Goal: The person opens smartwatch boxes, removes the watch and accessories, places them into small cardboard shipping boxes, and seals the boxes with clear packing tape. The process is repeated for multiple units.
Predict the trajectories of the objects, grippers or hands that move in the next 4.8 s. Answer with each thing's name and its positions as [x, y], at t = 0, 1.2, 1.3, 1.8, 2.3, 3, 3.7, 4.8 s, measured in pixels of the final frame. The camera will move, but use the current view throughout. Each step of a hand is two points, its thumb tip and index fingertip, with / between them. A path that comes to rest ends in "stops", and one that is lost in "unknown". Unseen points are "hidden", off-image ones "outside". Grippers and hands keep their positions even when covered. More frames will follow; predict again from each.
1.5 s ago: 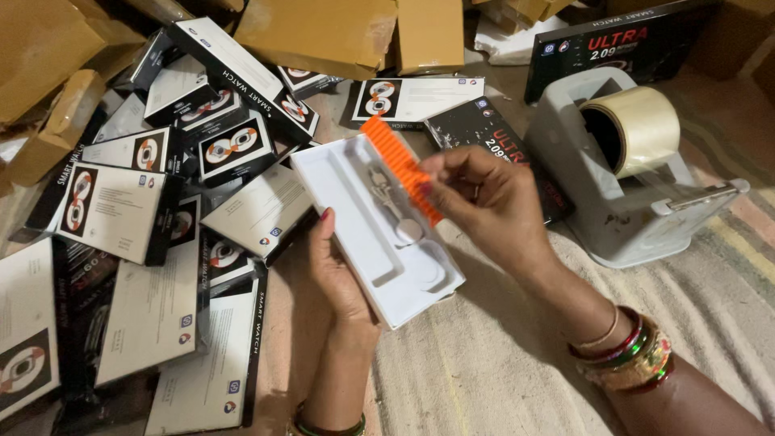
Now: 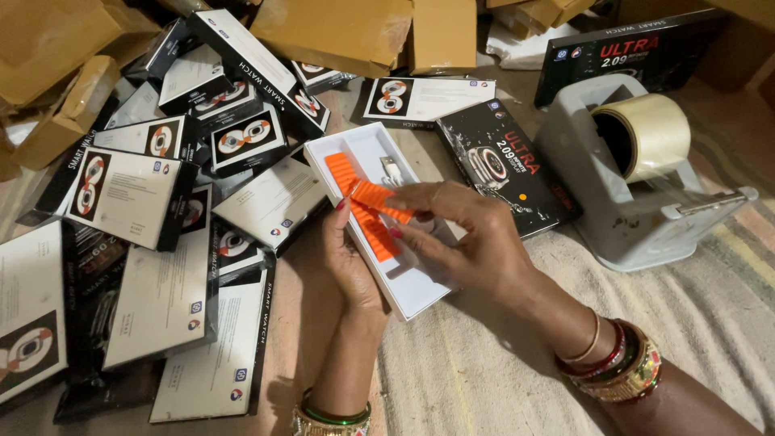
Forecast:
white box tray for orange-strap watch: [385, 220] [326, 215] [328, 213] [402, 229] [395, 227] [372, 223] [361, 223] [366, 252]
orange watch strap: [367, 203] [294, 206] [296, 205] [372, 205] [363, 212] [350, 222] [346, 231] hidden
silver smartwatch body: hidden [448, 243] [454, 187] [530, 156] [471, 193] [433, 254] [420, 255] hidden
black Ultra smartwatch box lid with orange dot: [506, 167] [506, 167] [506, 167] [506, 167] [506, 167] [506, 167] [505, 159] [407, 219]
left hand: [336, 206]/[367, 183] [267, 212]/[309, 154] [270, 211]/[324, 151] [348, 200]/[416, 168] [389, 244]/[396, 213] [339, 201]/[361, 177] [321, 200]/[350, 167] [317, 207]/[372, 177]
right hand: [405, 234]/[399, 197] [446, 269]/[432, 237] [445, 200]/[439, 170] [585, 94]/[497, 133] [472, 168]/[458, 183] [440, 241]/[434, 229] [474, 221]/[501, 146] [401, 296]/[412, 186]

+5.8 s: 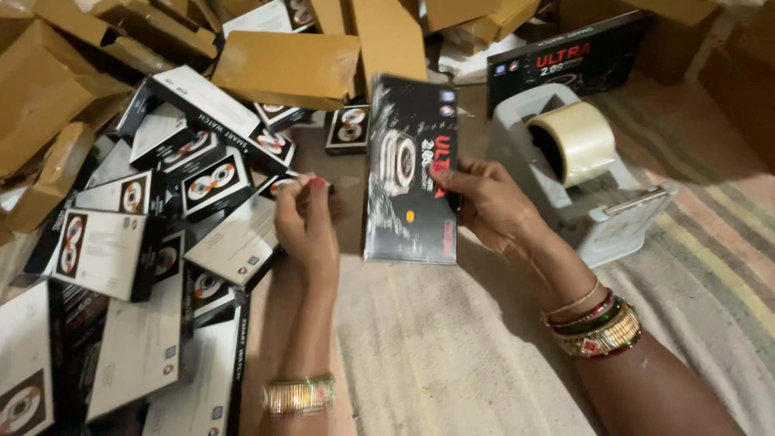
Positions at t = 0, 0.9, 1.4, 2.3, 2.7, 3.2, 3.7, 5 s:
black Ultra smartwatch box lid with orange dot: [413, 170] [471, 83] [483, 87] [450, 117] [471, 115] [479, 111] [465, 117] [477, 208]
small brown cardboard shipping box: [287, 69] outside [364, 230] [339, 190] [372, 300] [378, 276] [323, 303] [333, 319]
left hand: [318, 179]/[318, 180] [214, 50]/[209, 35] [477, 417]/[475, 405] [333, 191]/[284, 196] [396, 334]/[321, 299] [429, 332]/[401, 223] [409, 242]/[374, 222] [451, 298]/[371, 215]
right hand: [440, 171]/[428, 170] [482, 103]/[464, 91] [499, 104]/[488, 93] [476, 114]/[478, 104] [490, 103]/[503, 90] [491, 105]/[521, 84] [463, 121]/[513, 89] [473, 221]/[536, 166]

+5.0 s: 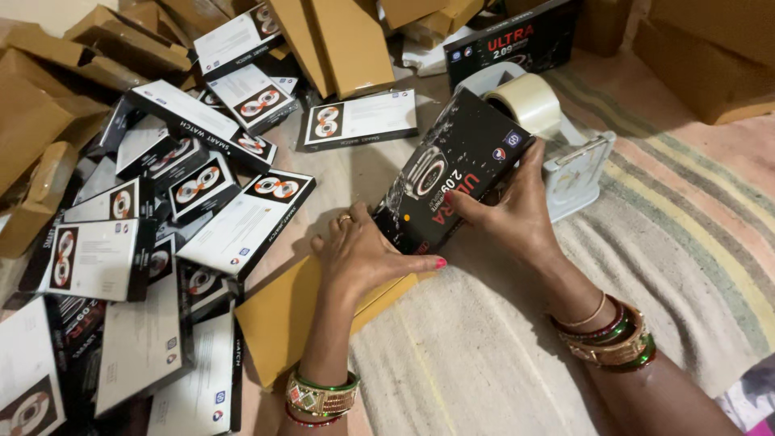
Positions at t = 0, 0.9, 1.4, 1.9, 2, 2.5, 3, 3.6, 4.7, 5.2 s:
black Ultra smartwatch box lid with orange dot: [451, 176] [416, 202] [428, 211] [437, 214] [438, 216] [442, 207] [429, 213] [413, 221] hidden hidden
small brown cardboard shipping box: [327, 303] [354, 270] [344, 280] [347, 275] [348, 275] [348, 273] [358, 271] [356, 266] [343, 295] [334, 291]
left hand: [437, 271]/[356, 204] [432, 261]/[376, 144] [441, 280]/[410, 163] [444, 267]/[408, 148] [444, 265]/[408, 149] [443, 263]/[403, 148] [447, 275]/[424, 160] [443, 249]/[392, 180] [440, 283]/[407, 218] [430, 278]/[418, 247]
right hand: [450, 193]/[501, 140] [457, 208]/[434, 186] [439, 230]/[443, 221] [449, 210]/[435, 215] [448, 213]/[432, 215] [461, 199]/[446, 206] [454, 229]/[444, 202] [460, 208]/[446, 177] [444, 237]/[439, 232] [549, 143]/[583, 136]

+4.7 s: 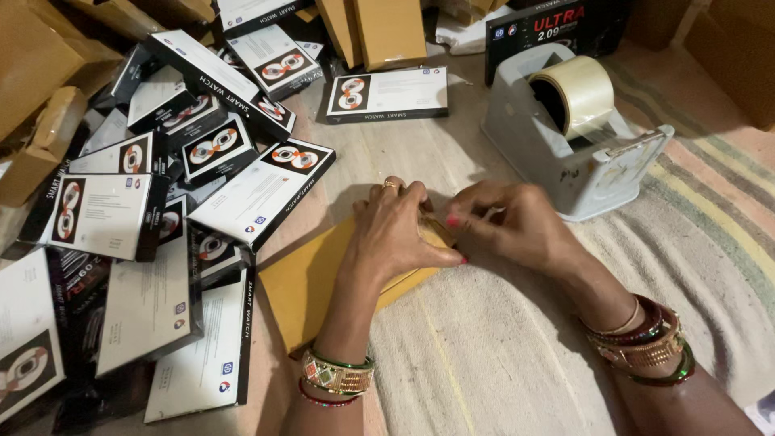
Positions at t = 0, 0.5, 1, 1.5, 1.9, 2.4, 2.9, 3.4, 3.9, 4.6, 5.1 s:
small brown cardboard shipping box: [354, 272] [345, 267] [349, 269] [349, 269] [350, 260] [314, 210] [302, 228] [299, 234] [327, 228] [363, 236] [362, 234]
strip of clear packing tape: hidden [610, 124] [628, 121] [626, 153] [641, 168] [400, 127] [315, 144] [289, 138] [352, 149] hidden hidden
left hand: [455, 269]/[425, 199] [446, 263]/[436, 230] [449, 244]/[437, 234] [440, 277]/[432, 237] [428, 273]/[423, 211] [354, 194]/[313, 118] [352, 183]/[293, 128] [370, 174]/[255, 102] [391, 206]/[329, 115] [329, 217]/[304, 209] [313, 237]/[272, 246]
right hand: [465, 221]/[459, 216] [589, 133]/[622, 130] [660, 132]/[662, 145] [657, 157]/[647, 162] [661, 178]/[667, 178] [442, 149]/[438, 141] [336, 150]/[340, 127] [323, 170]/[308, 148] [367, 159]/[360, 134] [402, 194]/[415, 145] [413, 188]/[433, 153]

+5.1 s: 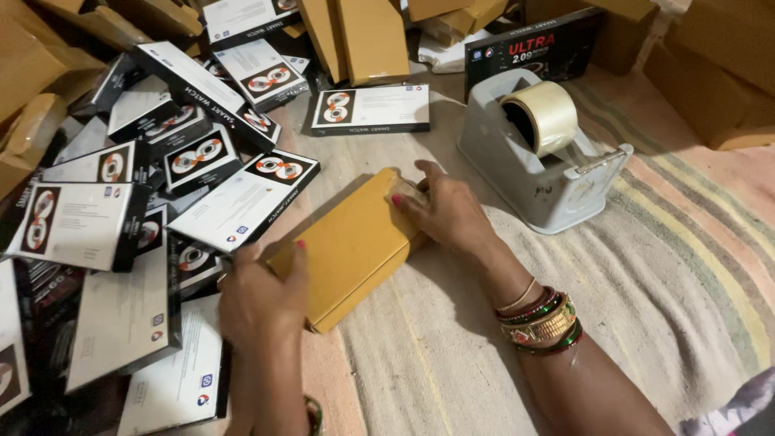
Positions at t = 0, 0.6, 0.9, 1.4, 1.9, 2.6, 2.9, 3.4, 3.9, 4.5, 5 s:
small brown cardboard shipping box: [348, 248] [381, 240] [381, 239] [379, 229] [384, 203] [389, 252] [399, 259] [749, 106] [665, 108] [674, 94] [617, 104]
left hand: [298, 252]/[257, 261] [253, 231]/[243, 219] [367, 258]/[314, 220] [349, 246]/[296, 206] [208, 256]/[236, 228] [294, 223]/[300, 213] [270, 224]/[288, 214] [273, 226]/[296, 218] [288, 225]/[298, 223] [304, 227]/[309, 225] [330, 235]/[329, 227]
right hand: [397, 203]/[416, 169] [469, 126]/[453, 147] [390, 217]/[409, 165] [408, 176]/[430, 141] [468, 162]/[451, 145] [422, 259]/[406, 179] [443, 320]/[421, 219] [692, 167]/outside [646, 157]/outside [670, 147]/outside [545, 56]/[537, 27]

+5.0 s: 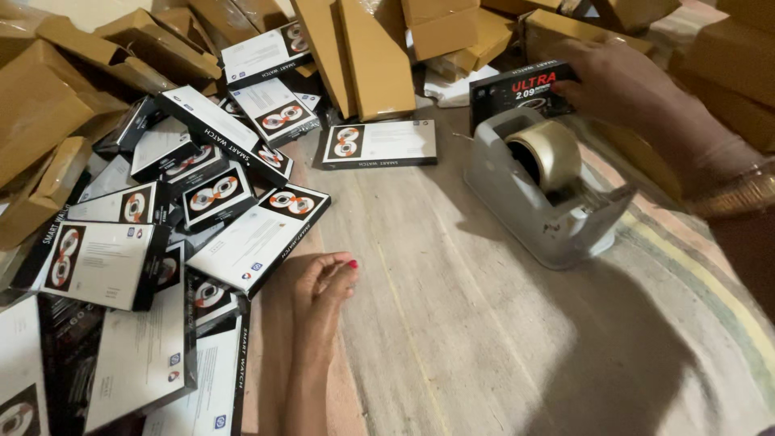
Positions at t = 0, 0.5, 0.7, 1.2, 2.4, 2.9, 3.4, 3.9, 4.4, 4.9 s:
black Ultra smartwatch box lid: [533, 93] [474, 61] [450, 96] [413, 264] [376, 253] [372, 254] [397, 217] [436, 200] [437, 186] [437, 186]
white box tray for black-strap watch: hidden hidden hidden hidden [369, 280] [366, 277] [369, 273] [375, 265] [394, 227] [405, 229]
left hand: [351, 269]/[349, 260] [366, 272]/[361, 265] [344, 259]/[353, 256] [334, 274]/[333, 254] [365, 261]/[352, 225] [367, 271]/[349, 230] [293, 267]/[330, 234] [306, 267]/[331, 229] [324, 275]/[336, 237] [335, 267]/[341, 241]
right hand: [559, 91]/[550, 64] [488, 56]/[495, 40] [458, 56]/[458, 43] [437, 309]/[396, 223] [384, 269]/[370, 236] [391, 269]/[364, 233] [415, 211]/[391, 214] [418, 212]/[438, 162] [421, 248]/[418, 201] [423, 295]/[407, 203]

